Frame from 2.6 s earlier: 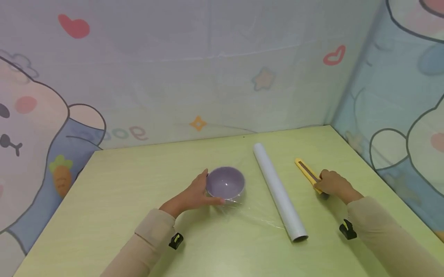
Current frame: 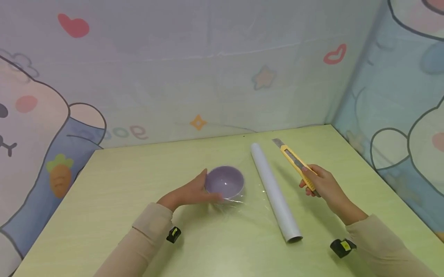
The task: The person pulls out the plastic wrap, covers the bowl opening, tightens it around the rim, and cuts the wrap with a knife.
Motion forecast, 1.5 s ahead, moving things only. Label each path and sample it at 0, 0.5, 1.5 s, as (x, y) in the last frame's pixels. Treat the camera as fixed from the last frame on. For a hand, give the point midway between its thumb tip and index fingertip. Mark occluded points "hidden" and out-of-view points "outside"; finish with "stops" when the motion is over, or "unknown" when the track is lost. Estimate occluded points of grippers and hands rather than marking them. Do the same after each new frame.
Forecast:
yellow utility knife: (298, 166) (294, 172) (270, 165)
left hand: (216, 179) (225, 158) (231, 162)
right hand: (294, 167) (290, 172) (268, 167)

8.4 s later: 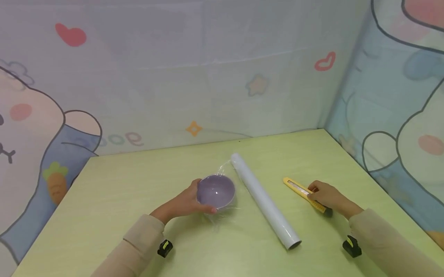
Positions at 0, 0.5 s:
right hand: (301, 189) (280, 169)

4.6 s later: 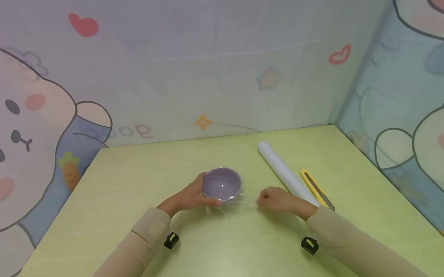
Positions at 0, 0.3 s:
right hand: (254, 201) (250, 189)

